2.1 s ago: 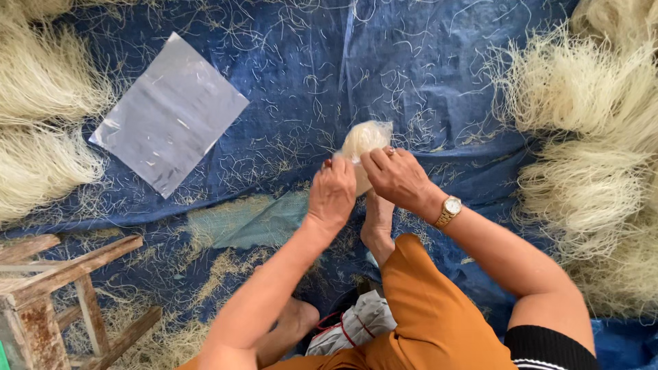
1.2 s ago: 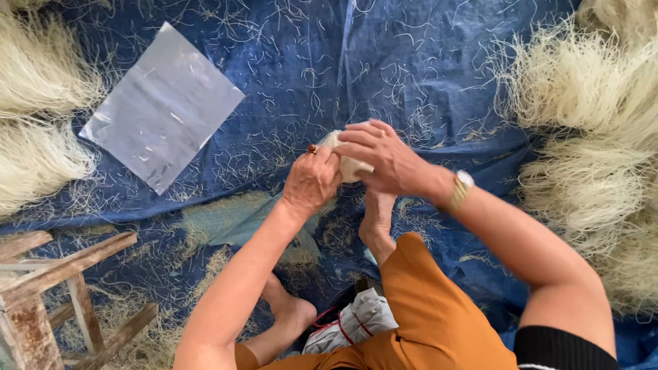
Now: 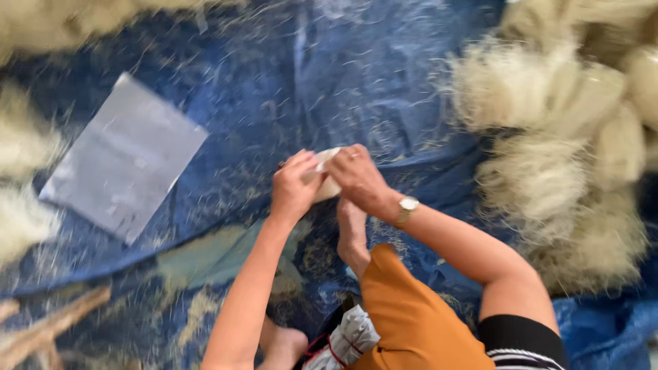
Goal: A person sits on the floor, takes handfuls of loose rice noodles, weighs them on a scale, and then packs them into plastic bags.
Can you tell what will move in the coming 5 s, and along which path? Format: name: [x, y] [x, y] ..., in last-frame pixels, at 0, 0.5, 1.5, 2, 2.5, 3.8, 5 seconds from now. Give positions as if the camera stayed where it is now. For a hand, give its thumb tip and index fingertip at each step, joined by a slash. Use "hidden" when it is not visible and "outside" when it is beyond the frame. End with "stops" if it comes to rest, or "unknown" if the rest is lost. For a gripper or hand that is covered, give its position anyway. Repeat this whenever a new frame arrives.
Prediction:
filled plastic bag of noodles: [328, 173] [318, 196] [301, 202] [359, 155] hidden hidden hidden
clear plastic bag: [124, 157] [124, 157] [124, 157] [124, 157] [124, 157] [128, 228] [277, 329]
left hand: [324, 177]/[320, 168] [321, 205]/[302, 171] [255, 220]/[279, 194] [239, 159]/[262, 156] unknown
right hand: [342, 177]/[327, 173] [325, 188]/[340, 154] [289, 212]/[282, 177] [398, 174]/[383, 163] [504, 27]/[487, 29] [232, 183]/[206, 211] [353, 267]/[356, 264]

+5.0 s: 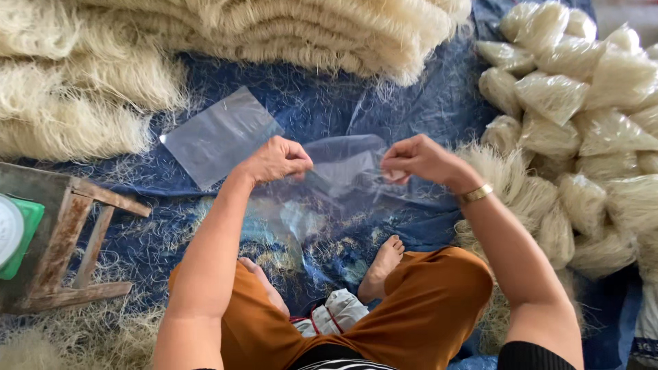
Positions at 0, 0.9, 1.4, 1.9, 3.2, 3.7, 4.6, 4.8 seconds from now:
clear plastic bag: [334, 180] [314, 180] [313, 178] [305, 168] [303, 176] stops
bundle of rice noodles: [496, 246] [496, 246] [496, 246] [496, 246] [496, 246] [504, 250] [505, 267] [498, 293]
left hand: [312, 169]/[310, 170] [334, 199]/[328, 196] [328, 204]/[328, 202] [318, 198]/[323, 193] [314, 224]/[319, 213] [510, 228]/[505, 220] [533, 256]/[504, 243] [527, 276]/[500, 255]
right hand: [381, 172]/[382, 176] [338, 209]/[341, 212] [342, 204]/[340, 204] [341, 209]/[343, 206] [518, 299]/[518, 303] [544, 260]/[520, 258] [531, 280]/[510, 263] [502, 318]/[509, 325]

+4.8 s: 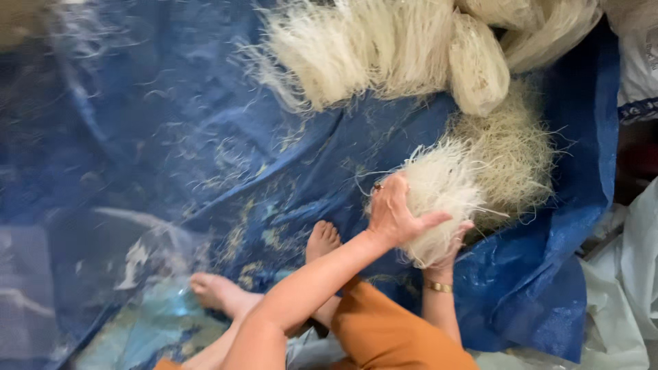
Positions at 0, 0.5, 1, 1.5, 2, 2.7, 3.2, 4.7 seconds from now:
clear plastic bag: [125, 262] [125, 262] [125, 262] [125, 262] [129, 246] [104, 263] [104, 262] [121, 259]
bundle of rice noodles: [437, 201] [293, 228] [232, 285] [235, 289] [235, 292] [235, 291] [236, 275] [254, 267]
left hand: [448, 225]/[407, 200] [259, 321]/[264, 305] [230, 326]/[224, 322] [186, 299]/[178, 298] [204, 268]/[200, 270] [167, 269]/[180, 251] [180, 271]/[185, 255] [237, 235]/[247, 230]
right hand: [454, 226]/[465, 217] [312, 241]/[307, 202] [244, 325]/[213, 266] [237, 340]/[214, 289] [239, 345]/[217, 295] [222, 331]/[197, 297] [207, 285]/[194, 258] [251, 322]/[213, 275]

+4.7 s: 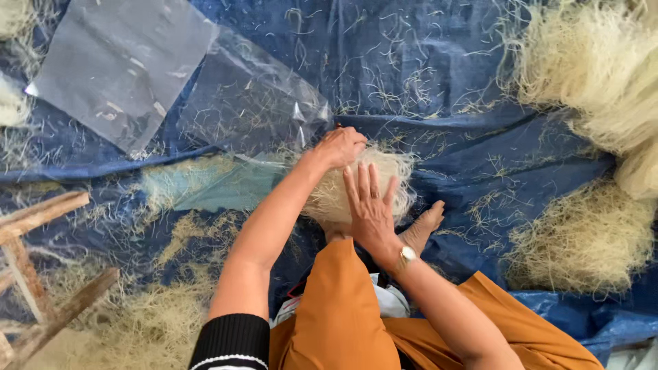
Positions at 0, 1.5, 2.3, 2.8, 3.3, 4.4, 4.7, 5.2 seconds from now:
clear plastic bag: [257, 101] [254, 97] [247, 100] [248, 99] [245, 99] [242, 96] [241, 101] [244, 109]
bundle of rice noodles: [358, 189] [336, 173] [338, 160] [343, 160] [337, 158] [332, 157] [330, 159] [327, 158]
left hand: [368, 152]/[372, 153] [304, 158]/[307, 151] [289, 149]/[289, 145] [306, 161]/[306, 170] [267, 177]/[279, 178] [288, 168]/[279, 167] [286, 177]/[276, 181] [294, 184]/[286, 194]
right hand: [338, 234]/[349, 174] [346, 204]/[327, 160] [332, 192]/[307, 153] [334, 187]/[314, 158] [327, 182]/[305, 142] [320, 172]/[312, 128] stops

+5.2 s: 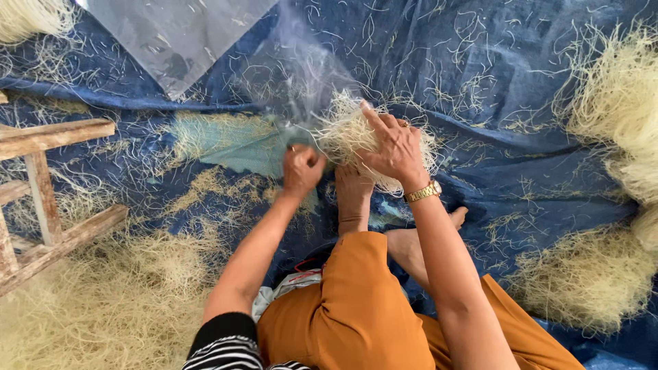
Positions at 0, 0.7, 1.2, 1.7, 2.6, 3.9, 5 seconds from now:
clear plastic bag: [296, 74] [305, 68] [302, 85] [308, 90] [311, 75] [318, 99] [320, 76]
bundle of rice noodles: [370, 142] [379, 137] [368, 135] [374, 133] [373, 123] [375, 139] [368, 110]
left hand: [327, 161]/[317, 169] [338, 139]/[339, 135] [356, 187]/[353, 183] [372, 174]/[356, 181] [380, 142]/[370, 140] [371, 182]/[359, 179] [335, 142]/[330, 136]
right hand: [361, 159]/[364, 109] [360, 158]/[362, 114] [365, 158]/[375, 108] [384, 169]/[391, 108] [371, 165]/[397, 124] [398, 182]/[415, 142] [322, 163]/[383, 115]

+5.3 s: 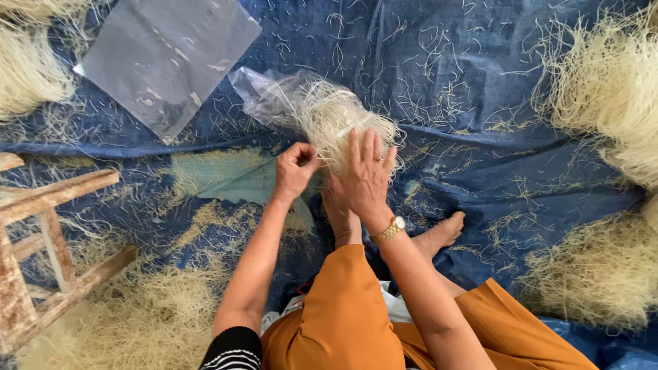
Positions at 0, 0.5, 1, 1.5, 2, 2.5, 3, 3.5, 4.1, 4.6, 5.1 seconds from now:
clear plastic bag: [296, 106] [300, 105] [292, 119] [292, 118] [295, 113] [302, 109] [298, 102] [295, 102] [341, 73] [344, 71] [346, 69]
bundle of rice noodles: [342, 131] [342, 130] [339, 138] [333, 150] [324, 144] [319, 139] [316, 133] [321, 135] [359, 110] stops
left hand: [321, 162]/[315, 157] [323, 163]/[327, 159] [320, 184]/[327, 165] [322, 163]/[318, 150] [335, 171]/[341, 172] [334, 191]/[332, 185] [338, 196]/[319, 198] [312, 182]/[306, 171] [352, 146]/[351, 146] [351, 147]/[348, 151] [350, 145]/[343, 156]
right hand: [334, 183]/[354, 135] [344, 177]/[344, 141] [346, 192]/[349, 152] [342, 205]/[369, 163] [340, 198]/[340, 162] [338, 192]/[351, 160] [351, 186]/[357, 166] [331, 214]/[331, 164] [350, 170]/[381, 123] [354, 149]/[379, 113] [362, 183]/[375, 136]

